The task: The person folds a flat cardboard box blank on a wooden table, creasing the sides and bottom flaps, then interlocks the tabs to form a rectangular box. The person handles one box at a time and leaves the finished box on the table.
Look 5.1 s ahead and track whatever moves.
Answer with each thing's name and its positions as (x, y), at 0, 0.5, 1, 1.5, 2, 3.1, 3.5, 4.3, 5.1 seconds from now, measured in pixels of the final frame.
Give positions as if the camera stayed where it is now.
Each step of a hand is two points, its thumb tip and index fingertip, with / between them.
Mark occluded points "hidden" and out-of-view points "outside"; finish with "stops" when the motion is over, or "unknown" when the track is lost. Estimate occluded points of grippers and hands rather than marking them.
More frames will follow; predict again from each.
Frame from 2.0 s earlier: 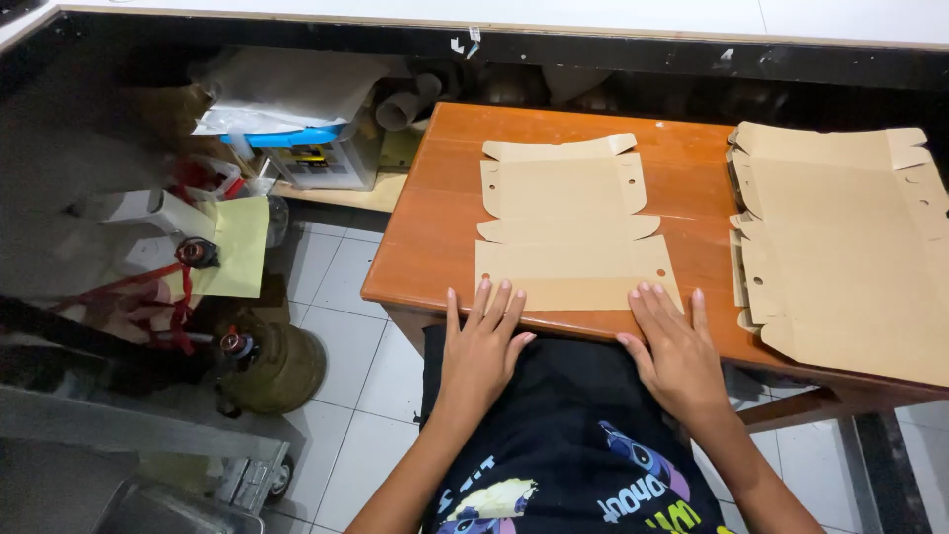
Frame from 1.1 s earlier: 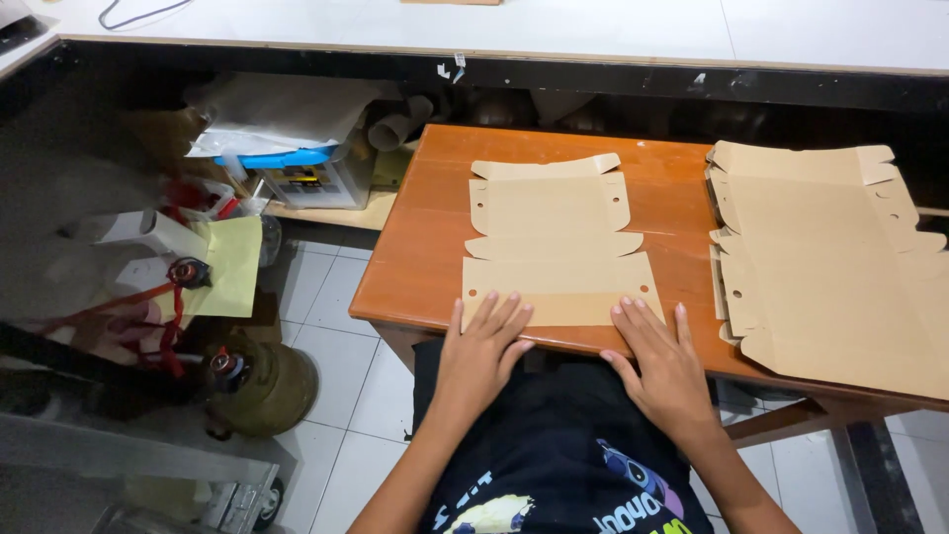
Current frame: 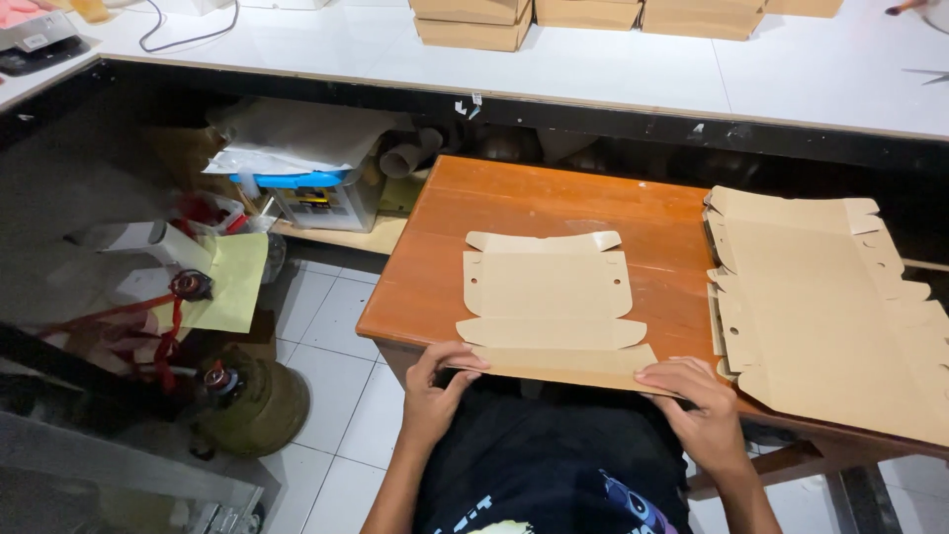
brown cardboard box blank: (552, 319) (560, 306) (565, 304) (559, 302) (554, 300) stops
left hand: (476, 365)/(469, 353) (488, 341)/(486, 349) (497, 296)/(457, 250) (502, 300)/(486, 258) (550, 310)/(539, 278) (533, 330)/(514, 290) (556, 332)/(549, 288) (539, 352)/(518, 294) (506, 350)/(480, 284)
right hand: (644, 388)/(638, 382) (639, 360)/(645, 356) (637, 322)/(667, 279) (618, 332)/(617, 298) (602, 329)/(608, 306) (587, 339)/(590, 300) (546, 341)/(555, 298) (584, 357)/(597, 300) (589, 355)/(607, 298)

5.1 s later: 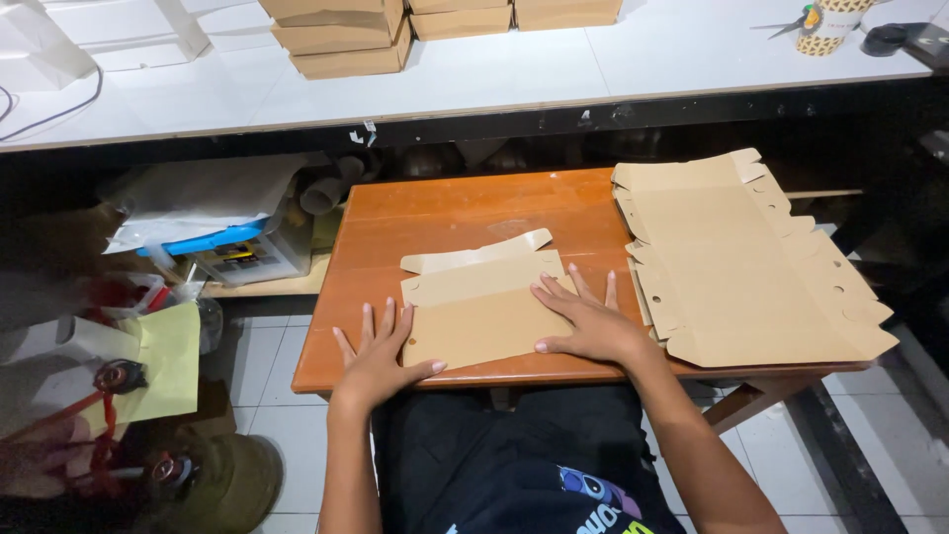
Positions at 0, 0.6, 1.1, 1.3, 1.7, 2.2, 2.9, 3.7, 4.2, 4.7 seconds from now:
brown cardboard box blank: (483, 304) (488, 299) (485, 301) (485, 300) (483, 301) (485, 296) (480, 296) (484, 278) (482, 291) (479, 298)
left hand: (447, 367)/(411, 306) (494, 334)/(459, 299) (446, 358)/(400, 313) (446, 358)/(401, 313) (447, 357)/(402, 313) (476, 350)/(428, 308) (514, 348)/(492, 292) (422, 302)/(421, 290) (443, 372)/(443, 317) (457, 403)/(463, 402)
right hand: (529, 351)/(537, 291) (536, 343)/(542, 300) (556, 322)/(542, 297) (550, 326)/(541, 297) (541, 334)/(541, 295) (540, 335)/(543, 302) (536, 332)/(538, 296) (548, 323)/(568, 256) (586, 325)/(560, 294) (599, 359)/(581, 360)

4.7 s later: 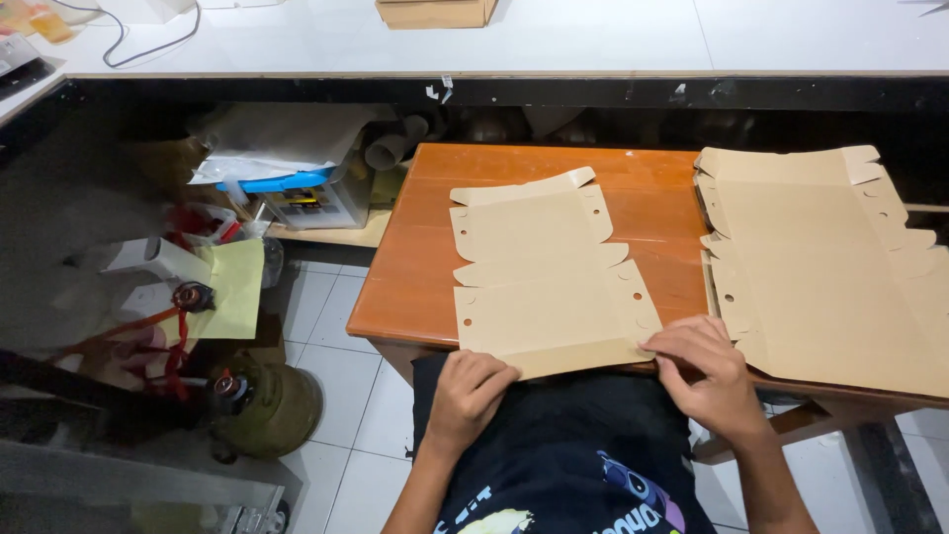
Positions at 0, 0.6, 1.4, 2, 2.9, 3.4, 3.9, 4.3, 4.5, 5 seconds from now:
brown cardboard box blank: (544, 271) (550, 286) stops
left hand: (509, 372)/(514, 372) (481, 212)/(474, 188) (495, 218)/(496, 202) (497, 220)/(499, 213) (498, 217)/(496, 217) (496, 218)/(496, 217) (535, 227)/(530, 206) (536, 219)/(528, 197) (502, 215)/(498, 195) (509, 221)/(518, 201)
right hand: (662, 352)/(643, 350) (514, 202)/(504, 195) (523, 199)/(524, 182) (498, 227)/(501, 205) (505, 224)/(520, 197) (549, 204)/(565, 190) (534, 222)/(538, 196) (544, 210)/(551, 194) (553, 207)/(565, 192) (510, 226)/(517, 201)

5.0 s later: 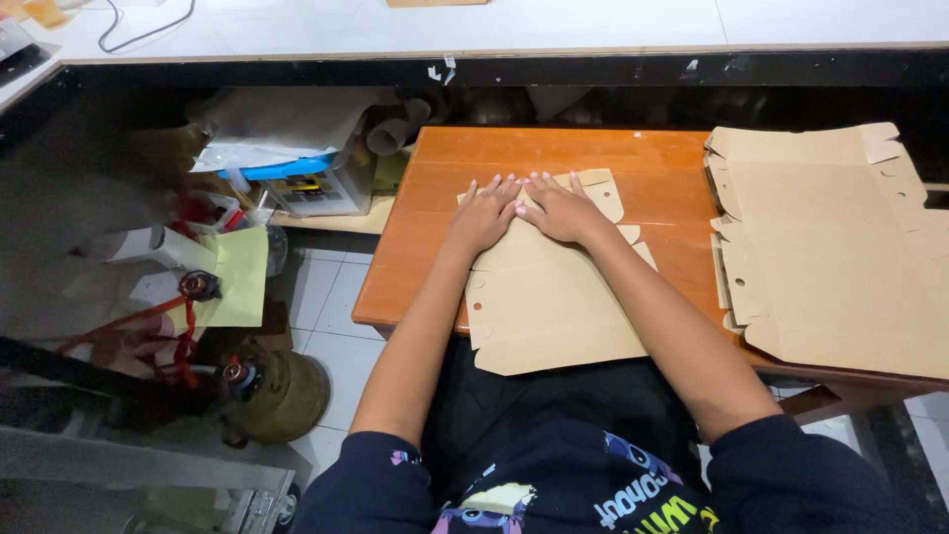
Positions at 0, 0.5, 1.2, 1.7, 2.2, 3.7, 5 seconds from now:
brown cardboard box blank: (553, 273) (555, 272) (554, 265) (545, 238) (545, 232) (530, 202) (539, 223)
left hand: (516, 204)/(524, 183) (487, 195)/(483, 193) (495, 185)/(480, 164) (472, 169)/(458, 164) (485, 170)/(470, 169) (501, 212)/(513, 194) (527, 224)/(513, 186)
right hand: (517, 208)/(524, 183) (573, 185)/(572, 179) (578, 170)/(576, 146) (576, 156)/(580, 139) (591, 143)/(587, 129) (563, 194)/(565, 194) (522, 223)/(530, 185)

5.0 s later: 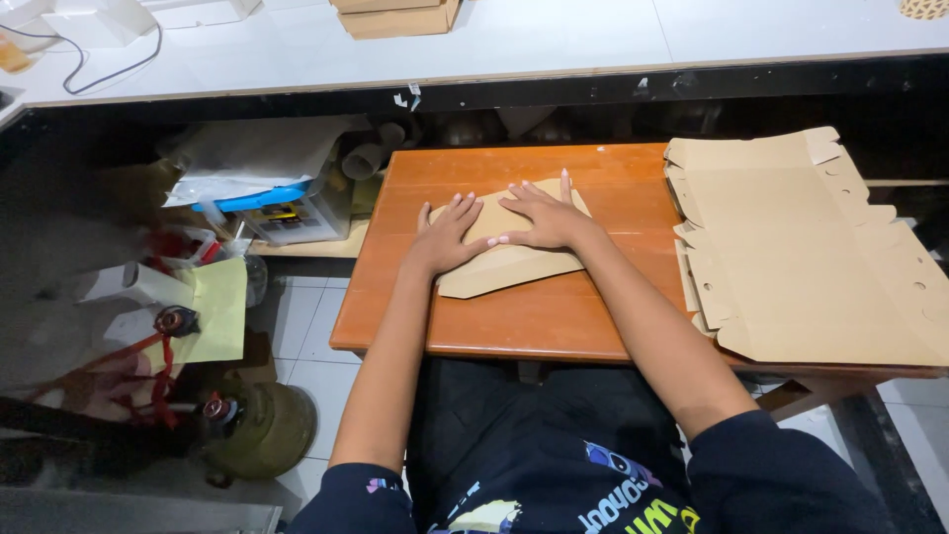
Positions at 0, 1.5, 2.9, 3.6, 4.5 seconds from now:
left hand: (498, 240)/(483, 204) (493, 255)/(481, 207) (480, 244)/(462, 202) (463, 227)/(458, 200) (418, 189)/(407, 220)
right hand: (493, 239)/(499, 202) (530, 244)/(538, 186) (528, 243)/(534, 186) (536, 237)/(532, 190) (581, 125)/(551, 158)

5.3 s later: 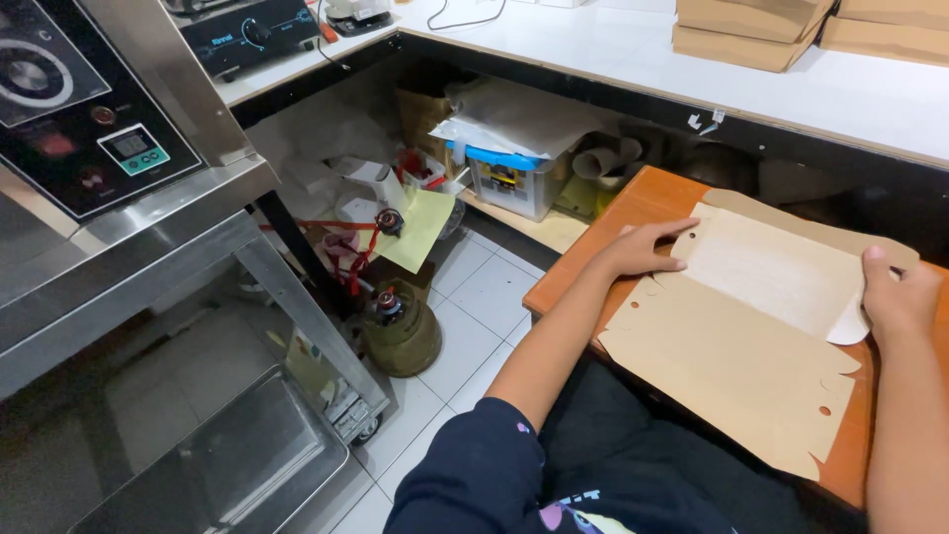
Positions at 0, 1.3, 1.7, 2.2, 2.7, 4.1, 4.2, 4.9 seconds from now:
brown cardboard box blank: (756, 325) (723, 363) (717, 368) (718, 369) (717, 369) (722, 370) stops
left hand: (686, 266)/(700, 219) (669, 252)/(672, 220) (680, 253)/(688, 247) (695, 263)/(694, 240) (684, 261)/(688, 247) (687, 253)/(692, 244) (691, 250)/(694, 241) (698, 247)/(698, 241)
right hand: (874, 248)/(876, 258) (731, 281)/(731, 269) (714, 284)/(715, 265) (701, 285)/(698, 259) (696, 281)/(694, 261) (702, 280)/(699, 261) stops

